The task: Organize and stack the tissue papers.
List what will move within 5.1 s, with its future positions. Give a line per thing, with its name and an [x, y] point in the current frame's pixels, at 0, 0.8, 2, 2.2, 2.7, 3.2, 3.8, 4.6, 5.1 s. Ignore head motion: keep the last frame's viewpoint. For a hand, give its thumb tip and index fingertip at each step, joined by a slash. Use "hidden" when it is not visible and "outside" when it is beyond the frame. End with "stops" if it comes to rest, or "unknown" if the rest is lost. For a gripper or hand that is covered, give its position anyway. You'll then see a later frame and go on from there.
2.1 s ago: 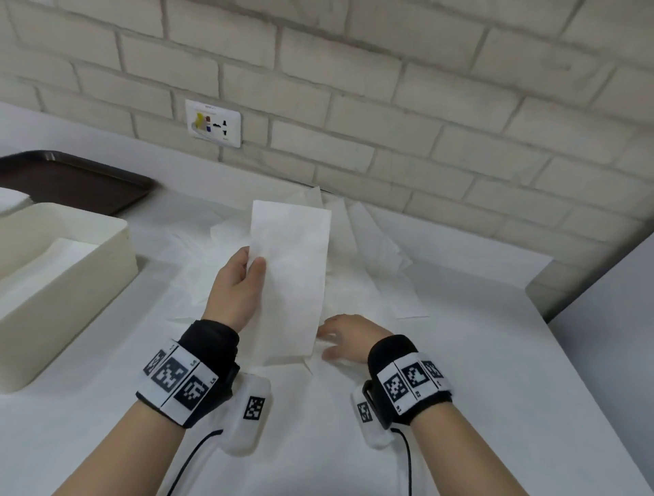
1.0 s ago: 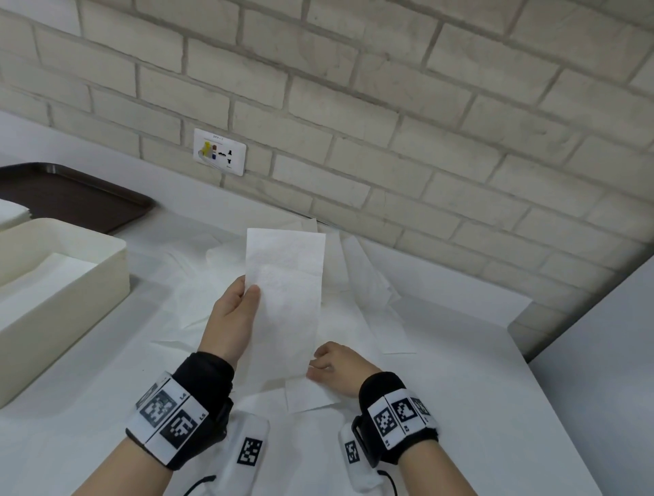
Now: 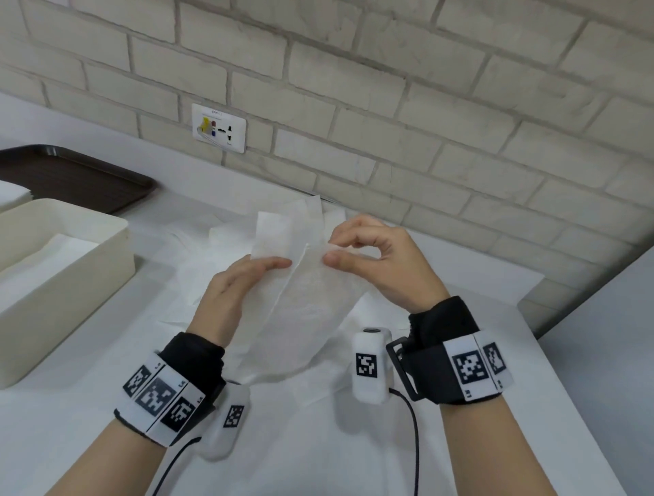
stack of white tissues: [268, 291] [269, 284] [256, 273] [268, 282] [323, 321] [286, 304] [286, 307] [260, 303] [277, 288]
white tissue sheet: hidden [297, 385] [319, 312] [328, 316] hidden hidden hidden hidden hidden
white tissue sheet: hidden hidden hidden hidden hidden [346, 315] [344, 321] [342, 270] [347, 323]
left hand: [266, 263]/[293, 264] [241, 257]/[260, 268] [224, 254]/[240, 246] [262, 258]/[279, 256] [297, 277]/[317, 287] [268, 285]/[264, 260] [267, 288]/[264, 265] [231, 289]/[232, 234] [275, 266]/[290, 264]
right hand: [322, 253]/[325, 253] [311, 397]/[293, 362] [349, 269]/[353, 265] [345, 267]/[341, 261] [332, 263]/[335, 269] [332, 348]/[338, 311] [327, 360]/[323, 344] [385, 237]/[379, 238] [355, 265]/[347, 270]

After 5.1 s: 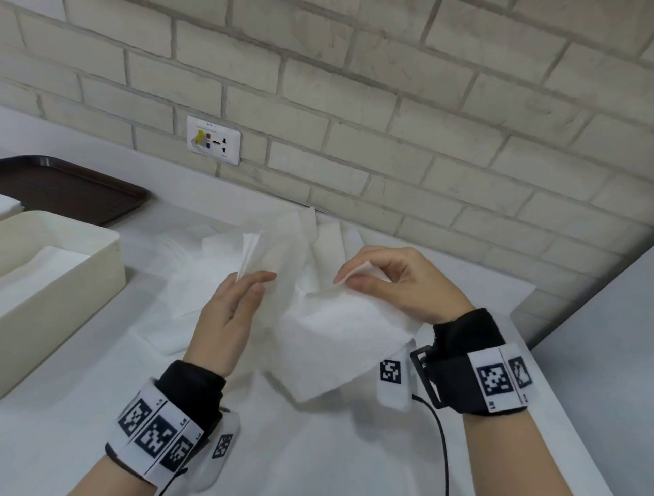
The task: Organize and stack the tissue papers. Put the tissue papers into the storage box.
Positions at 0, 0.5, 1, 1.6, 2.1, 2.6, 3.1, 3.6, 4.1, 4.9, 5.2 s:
stack of white tissues: [268, 302] [298, 320] [282, 309] [258, 321] [248, 291] [237, 300] [229, 300] [220, 333] [211, 334] [150, 299] [96, 284]
white tissue sheet: [337, 337] [304, 309] hidden hidden hidden hidden hidden hidden hidden hidden hidden
left hand: [265, 280]/[281, 277] [287, 293]/[293, 304] [267, 289]/[262, 258] [246, 286]/[233, 257] [230, 305]/[215, 269] [213, 311]/[206, 275] [205, 307]/[185, 275] [184, 329]/[190, 301] [189, 321]/[160, 301] [138, 305]/[134, 292] [72, 294]/[67, 252]
right hand: [346, 278]/[337, 284] [328, 263]/[356, 232] [288, 307]/[303, 270] [276, 316]/[295, 263] [256, 298]/[268, 282] [250, 315]/[261, 294] [257, 303]/[254, 289] [261, 317]/[239, 302] [256, 323]/[237, 312] [183, 243]/[202, 200] [143, 219]/[138, 198]

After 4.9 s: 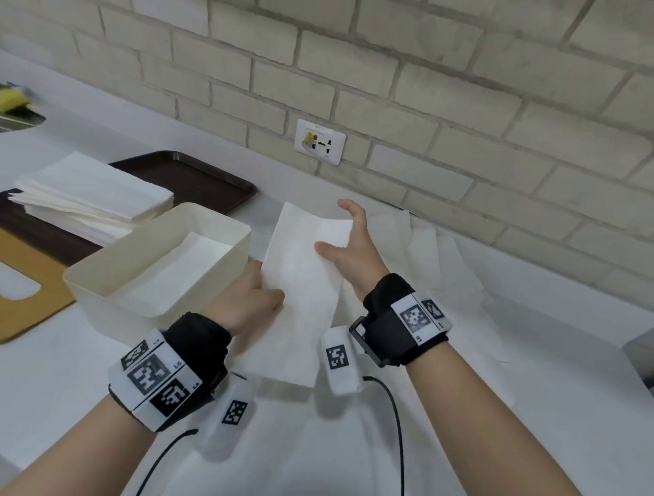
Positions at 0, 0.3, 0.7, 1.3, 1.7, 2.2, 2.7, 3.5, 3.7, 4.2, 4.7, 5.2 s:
stack of white tissues: [298, 291] [257, 273] [186, 230] [184, 277] [181, 275] [204, 258] stops
stack of white tissues: hidden hidden hidden hidden hidden hidden [417, 339] [417, 339] [417, 339] [429, 327] [436, 303] [438, 293]
left hand: [285, 295]/[280, 282] [238, 279]/[231, 243] [154, 243]/[169, 227] [140, 296]/[157, 274] [134, 293]/[148, 282] [196, 255]/[195, 252] [371, 312]/[368, 308] [410, 366]/[410, 332] [421, 373]/[418, 326] [426, 308]/[424, 308] [411, 269]/[416, 282] [422, 247]/[420, 221]
right hand: [319, 243]/[334, 204] [284, 218]/[280, 199] [237, 186]/[231, 173] [221, 247]/[219, 247] [220, 260]/[219, 265] [246, 231]/[238, 225] [402, 365]/[411, 338] [441, 376]/[429, 347] [444, 358]/[436, 346] [471, 332]/[448, 309] [486, 297]/[479, 304] [500, 277]/[516, 272]

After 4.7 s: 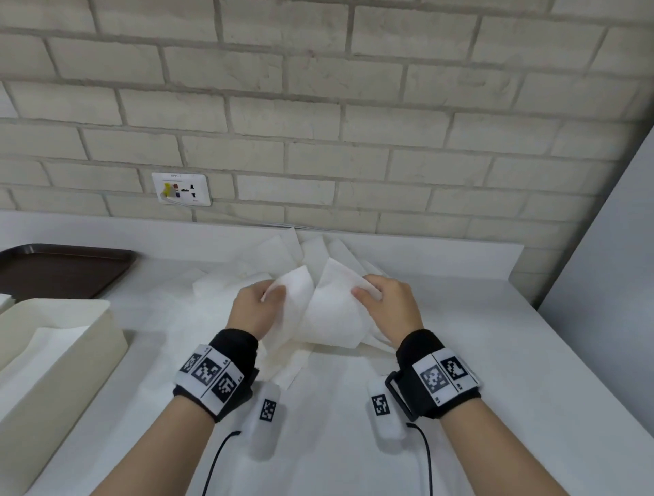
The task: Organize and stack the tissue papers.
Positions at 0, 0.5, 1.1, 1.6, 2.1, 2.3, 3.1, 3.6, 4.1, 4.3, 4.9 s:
stack of white tissues: [322, 307] [310, 299] [329, 307] [306, 308] [302, 308] [299, 308] [292, 311] [282, 315] [301, 313] [316, 320] [314, 307]
white tissue sheet: hidden hidden hidden [372, 360] [372, 360] [372, 360] [362, 342] [360, 283] [342, 306] [328, 309] hidden
left hand: [281, 285]/[289, 295] [277, 262]/[270, 238] [326, 260]/[313, 248] [284, 285]/[279, 263] [272, 289]/[275, 265] [269, 290]/[272, 267] [265, 291]/[267, 268] [249, 299]/[276, 274] [317, 279]/[323, 278] [309, 281]/[321, 298] [300, 273]/[306, 264]
right hand: [354, 286]/[353, 294] [341, 266]/[348, 258] [357, 256]/[357, 251] [391, 409]/[362, 353] [399, 374]/[355, 358] [396, 365]/[348, 354] [364, 322]/[363, 322] [379, 241]/[381, 229] [337, 266]/[331, 253] [338, 243]/[342, 231] [325, 266]/[323, 270]

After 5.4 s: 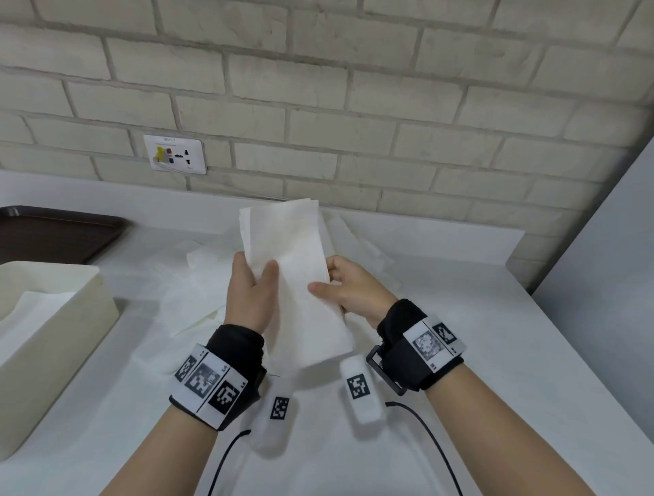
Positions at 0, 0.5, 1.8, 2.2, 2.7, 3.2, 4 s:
stack of white tissues: [296, 284] [241, 285] [252, 270] [316, 294] [350, 286] [390, 301] [383, 306]
white tissue sheet: hidden [314, 311] [319, 262] hidden hidden hidden hidden
left hand: [271, 257]/[265, 253] [216, 276]/[214, 255] [225, 265]/[237, 244] [291, 257]/[305, 247] [337, 270]/[327, 254] [368, 315]/[366, 287] [360, 310]/[363, 284]
right hand: [308, 281]/[313, 269] [298, 363]/[284, 319] [330, 215]/[324, 204] [320, 238]/[322, 231] [357, 284]/[367, 255] [402, 316]/[407, 297] [393, 314]/[401, 290]

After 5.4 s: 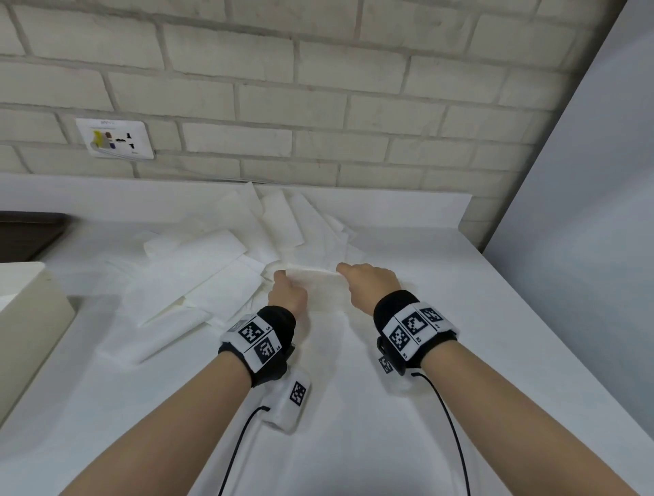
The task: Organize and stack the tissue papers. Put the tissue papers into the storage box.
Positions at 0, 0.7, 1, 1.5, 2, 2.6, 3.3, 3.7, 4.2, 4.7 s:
stack of white tissues: [319, 286] [299, 261] [254, 261] [92, 296] outside outside outside stops
white tissue sheet: hidden hidden hidden hidden hidden hidden hidden [170, 326] [172, 296] [207, 261]
left hand: [292, 291]/[280, 271] [280, 262]/[274, 249] [231, 266]/[232, 248] [85, 288]/[53, 242] outside outside outside [76, 291]/[87, 293] [145, 308]/[135, 293] [170, 278]/[171, 278]
right hand: [359, 280]/[340, 268] [318, 243]/[321, 233] [273, 248]/[279, 230] [141, 220]/[129, 207] outside [16, 305]/[16, 310] [6, 267]/outside [184, 350]/[172, 329] [179, 276]/[180, 281] [245, 223]/[241, 213]

